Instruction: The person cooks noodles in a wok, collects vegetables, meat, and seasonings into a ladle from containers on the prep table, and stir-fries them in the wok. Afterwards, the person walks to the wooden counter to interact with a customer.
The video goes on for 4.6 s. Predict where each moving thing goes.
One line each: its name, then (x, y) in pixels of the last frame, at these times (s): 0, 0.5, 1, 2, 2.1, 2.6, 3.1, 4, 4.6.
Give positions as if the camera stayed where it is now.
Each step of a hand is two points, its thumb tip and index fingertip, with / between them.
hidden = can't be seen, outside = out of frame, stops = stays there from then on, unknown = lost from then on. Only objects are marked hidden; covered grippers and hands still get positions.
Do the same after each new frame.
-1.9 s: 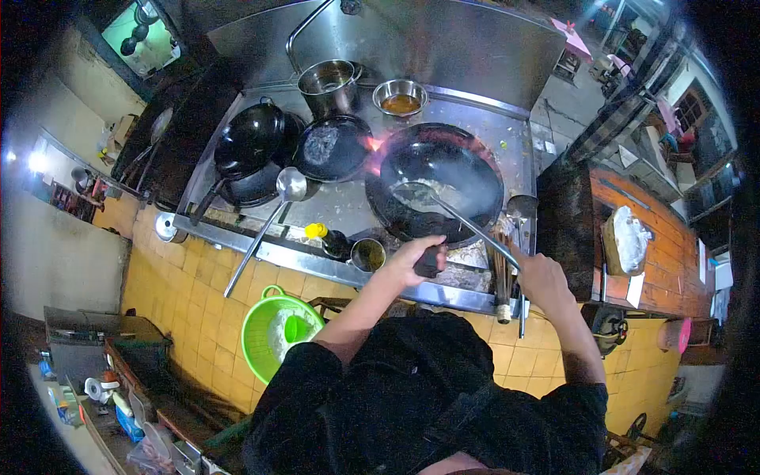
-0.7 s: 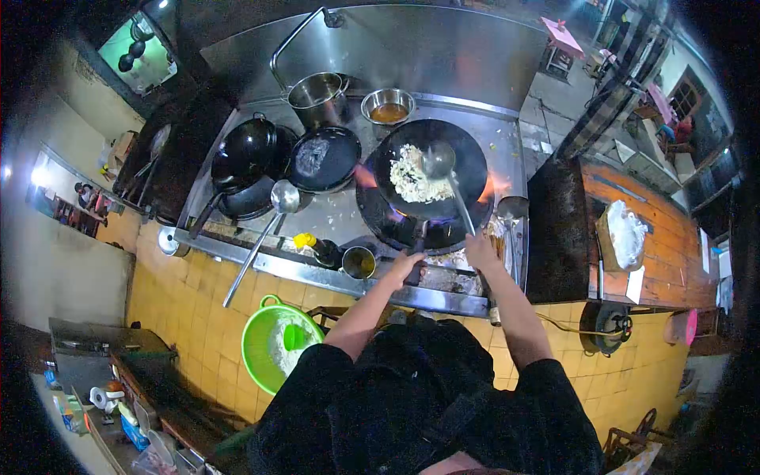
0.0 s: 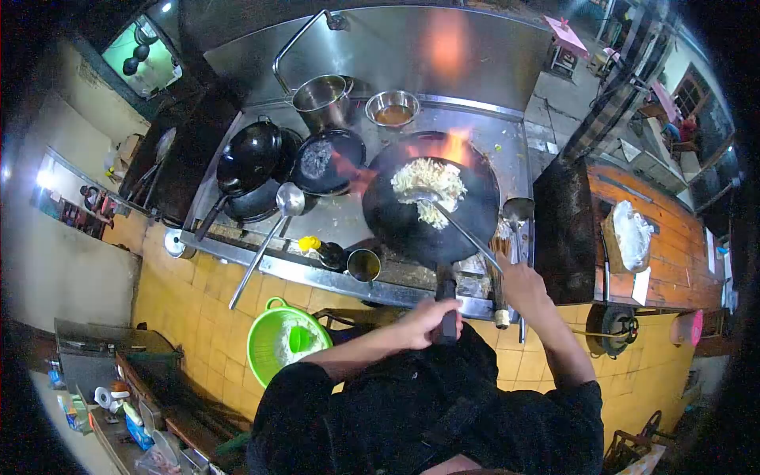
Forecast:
black wok with handle: (430, 202) (429, 190) (432, 174) hidden hidden hidden hidden hidden hidden
long steel ladle with dark grip: (461, 226) (489, 205) (438, 235) hidden hidden hidden hidden hidden hidden
left hand: (458, 294)/(457, 303) (437, 270)/(434, 277) (415, 287)/(412, 288) outside outside outside (212, 465)/(217, 465) (200, 474)/outside (164, 443)/(169, 445)
right hand: (510, 275)/(504, 255) (514, 269)/(516, 246) (440, 306)/(430, 316) (358, 397)/(359, 393) (323, 428)/(325, 424) (238, 455)/(238, 452) (187, 439)/(188, 437) (180, 442)/(183, 448) (183, 435)/(185, 445)

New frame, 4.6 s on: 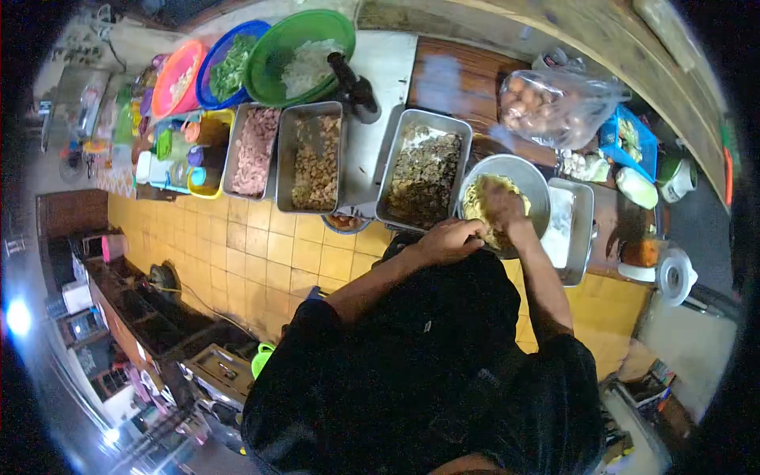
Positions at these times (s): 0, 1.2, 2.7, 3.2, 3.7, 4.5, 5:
handful of yellow noodles: (489, 202) (517, 215) (623, 200) (477, 195) (243, 297) (188, 369) (210, 454)
left hand: (484, 244)/(483, 231) (506, 210)/(512, 188) (506, 227)/(515, 217) (422, 193)/(453, 183) (219, 300)/(225, 285) (184, 390)/(175, 379) (203, 464)/(211, 460)
right hand: (498, 207)/(491, 188) (516, 215)/(513, 206) (640, 211)/(640, 197) (498, 217)/(487, 176) (229, 306)/(213, 296) (148, 342)/(151, 340) (166, 383)/(167, 383)

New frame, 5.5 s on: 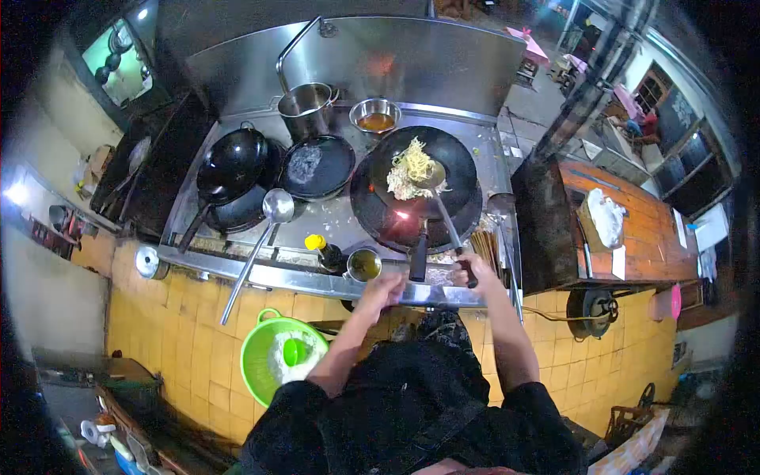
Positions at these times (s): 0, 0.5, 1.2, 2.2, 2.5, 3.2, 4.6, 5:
black wok with handle: (423, 170) (423, 171) (430, 203) (417, 174) (416, 173) (418, 186) (429, 194) (423, 189)
long steel ladle with dark grip: (445, 217) (440, 213) (465, 223) (462, 202) (479, 200) (458, 215) (472, 232) (479, 205)
left hand: (399, 277)/(402, 280) (420, 273)/(407, 270) (478, 240)/(476, 250) (435, 255)/(432, 259) (432, 257)/(427, 257) (447, 248)/(449, 255) (446, 254)/(445, 263) (436, 263)/(431, 268)
right hand: (460, 259)/(458, 260) (461, 268)/(466, 251) (520, 259)/(514, 240) (492, 257)/(492, 233) (487, 261)/(490, 244) (511, 256)/(505, 235) (517, 276)/(508, 256) (517, 267)/(518, 238)

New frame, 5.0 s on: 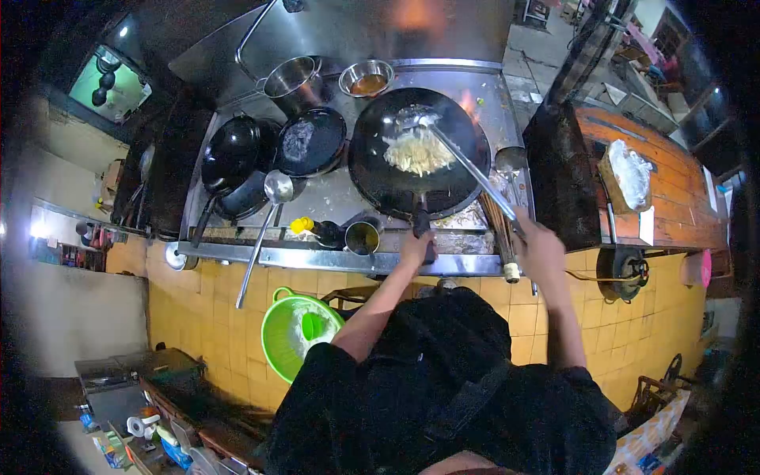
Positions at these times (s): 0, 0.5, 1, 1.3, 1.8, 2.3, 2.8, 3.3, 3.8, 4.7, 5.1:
black wok with handle: (419, 151) (409, 136) (409, 134) (404, 167) (412, 160) (411, 137) (411, 134) (409, 136) (418, 167) (412, 155) (412, 135)
long steel ladle with dark grip: (469, 167) (454, 184) (436, 155) (462, 185) (458, 195) (470, 163) (458, 183) (438, 173) (453, 192) (468, 173) (466, 168)
left hand: (434, 232)/(430, 237) (431, 222)/(427, 222) (431, 223)/(427, 222) (453, 211)/(454, 220) (453, 232)/(454, 242) (434, 226)/(432, 229) (434, 223)/(429, 224) (441, 216)/(440, 223) (463, 257)/(464, 264) (438, 241)/(436, 246) (432, 222)/(427, 221)
right hand: (518, 238)/(518, 205) (491, 242)/(490, 222) (468, 212)/(472, 192) (532, 225)/(524, 202) (514, 252)/(511, 224) (510, 230)/(511, 199) (470, 224)/(471, 221) (483, 220)/(485, 209) (509, 252)/(506, 228) (518, 249)/(517, 212) (493, 214)/(495, 191)

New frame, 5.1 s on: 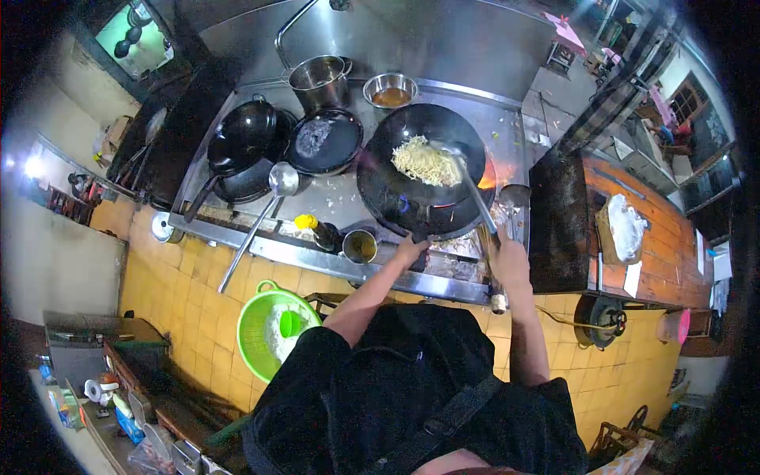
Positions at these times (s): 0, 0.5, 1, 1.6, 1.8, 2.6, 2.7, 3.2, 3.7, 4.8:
black wok with handle: (429, 156) (428, 154) (428, 154) (426, 155) (426, 155) (428, 179) (429, 178) (429, 186) (429, 179) (426, 156)
long steel ladle with dark grip: (476, 197) (444, 195) (461, 198) (462, 207) (448, 197) (464, 236) (467, 229) (466, 225) (484, 213) (455, 232)
left hand: (431, 243)/(427, 241) (431, 242)/(427, 243) (433, 244)/(428, 246) (433, 241)/(431, 245) (436, 241)/(435, 245) (442, 232)/(444, 243) (443, 258)/(442, 266) (450, 289)/(447, 294) (438, 274)/(435, 278) (415, 266)/(415, 268)
right hand: (494, 245)/(500, 224) (480, 256)/(480, 233) (490, 244)/(490, 236) (497, 247)/(499, 230) (472, 246)/(476, 234) (506, 296)/(503, 278) (503, 282)/(504, 271) (496, 289)/(498, 267) (515, 288)/(523, 261) (460, 280)/(454, 285)

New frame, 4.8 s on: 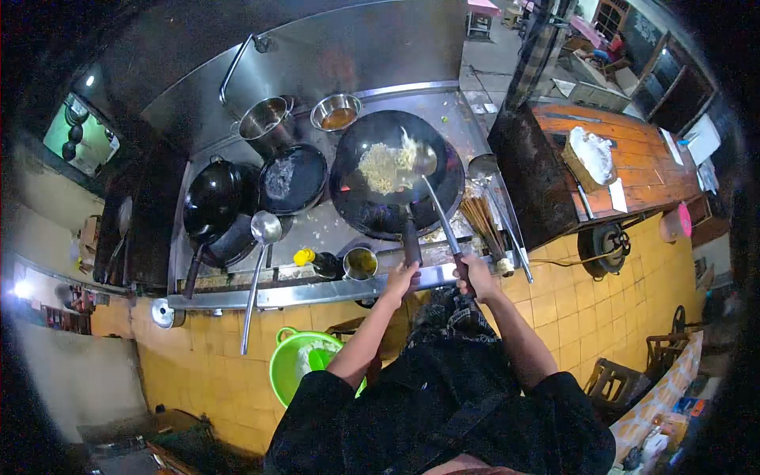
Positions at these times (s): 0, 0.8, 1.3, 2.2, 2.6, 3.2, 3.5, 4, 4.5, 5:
long steel ladle with dark grip: (442, 217) (545, 250) (647, 366) (664, 398) (663, 399) (660, 413) (654, 421) (625, 450) outside outside
left hand: (417, 263)/(418, 264) (533, 299)/(536, 310) (620, 395)/(614, 397) (653, 404)/(654, 400) (658, 404)/(660, 400) (658, 410)/(660, 406) (654, 413)/(653, 410) (631, 429)/(630, 427) (600, 462)/(602, 459) outside
right hand: (463, 259)/(458, 266) (550, 321)/(548, 307) (617, 403)/(621, 400) (636, 424)/(633, 422) (641, 422)/(638, 423) (640, 428)/(637, 427) (639, 437)/(633, 437) outside outside outside

